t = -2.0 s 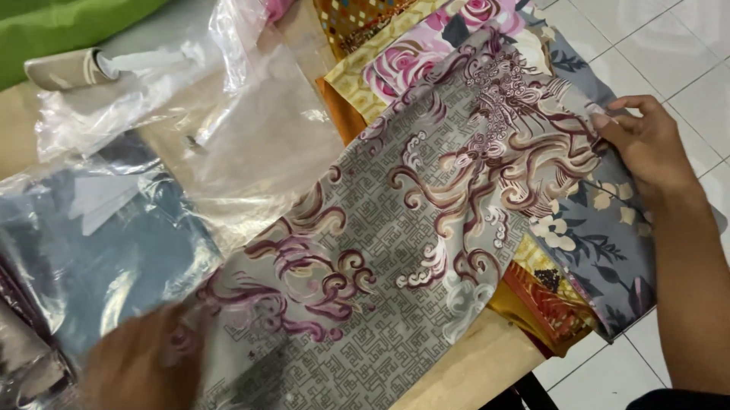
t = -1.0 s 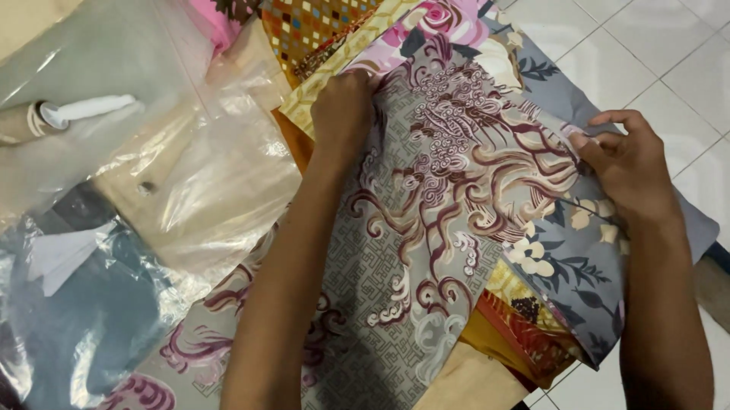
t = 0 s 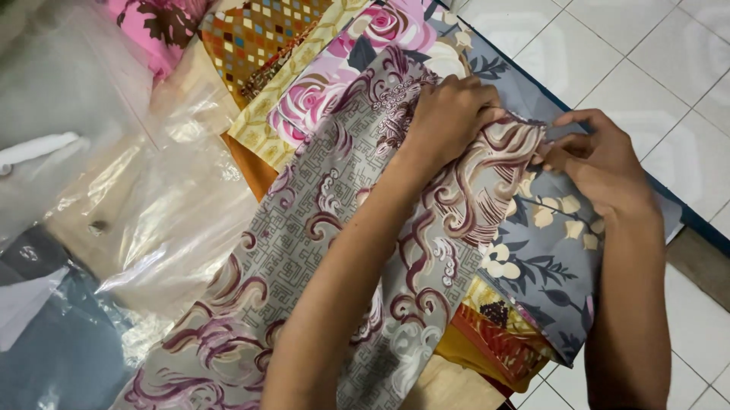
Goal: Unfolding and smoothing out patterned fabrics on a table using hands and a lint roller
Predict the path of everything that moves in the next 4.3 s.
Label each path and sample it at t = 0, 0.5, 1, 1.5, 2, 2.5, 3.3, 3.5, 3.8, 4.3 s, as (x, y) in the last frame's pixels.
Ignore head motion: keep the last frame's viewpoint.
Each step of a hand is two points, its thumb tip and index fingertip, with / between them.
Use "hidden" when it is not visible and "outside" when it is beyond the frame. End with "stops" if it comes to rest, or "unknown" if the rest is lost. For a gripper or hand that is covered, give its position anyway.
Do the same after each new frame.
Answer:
grey fabric with purple swirl pattern: (325, 256) (336, 255) (344, 258) (344, 260) (339, 268) stops
left hand: (503, 107)/(495, 102) (497, 89)/(498, 96) (509, 80)/(506, 80) (518, 126)/(514, 81) (363, 70)/(354, 89) (343, 69)/(330, 76) (394, 97)/(340, 65) (363, 85)/(353, 83) (357, 64)/(350, 96) (361, 67)/(349, 89)
right hand: (540, 157)/(556, 127) (552, 116)/(575, 102) (560, 121)/(582, 104) (552, 119)/(547, 115) (509, 144)/(514, 135) (509, 132)/(527, 146) (521, 134)/(531, 130) (522, 138)/(537, 117) (524, 136)/(534, 141) (537, 137)/(566, 139)

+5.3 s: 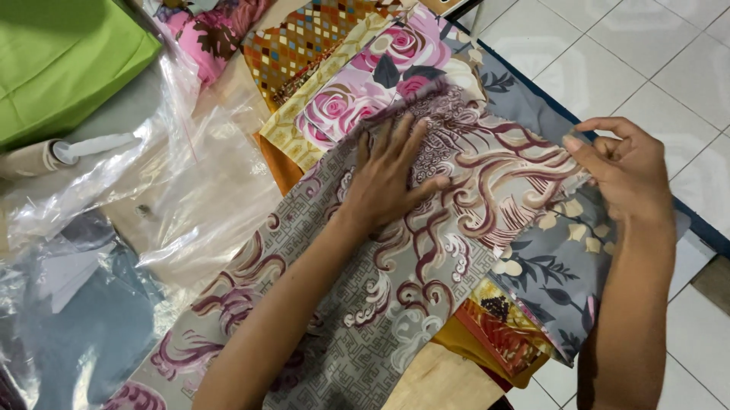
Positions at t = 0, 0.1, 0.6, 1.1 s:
left hand: (446, 187)/(424, 121) (433, 159)/(412, 107) (496, 208)/(476, 134) (483, 227)/(469, 158)
right hand: (566, 142)/(577, 130) (567, 146)/(575, 137) (541, 175)/(556, 159) (558, 155)/(570, 150)

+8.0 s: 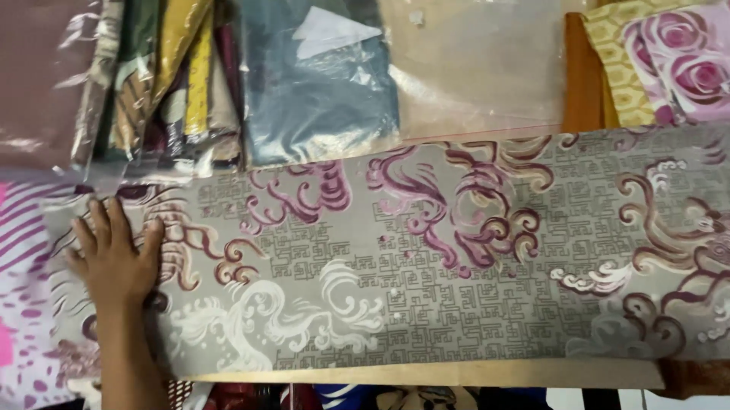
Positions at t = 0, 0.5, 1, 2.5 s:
left hand: (155, 222)/(110, 200) (90, 199)/(35, 186) (293, 207)/(260, 177) (414, 157)/(402, 144)

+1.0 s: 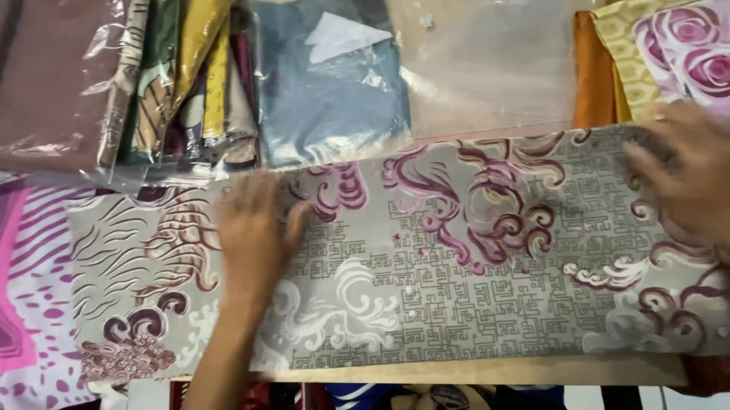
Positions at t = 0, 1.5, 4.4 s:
grey fabric with purple swirl pattern: (405, 260) (409, 266) (437, 259)
left hand: (312, 206)/(280, 177) (428, 157)/(416, 144) (411, 175)/(400, 160)
right hand: (607, 151)/(607, 119) (456, 128)/(446, 89) outside

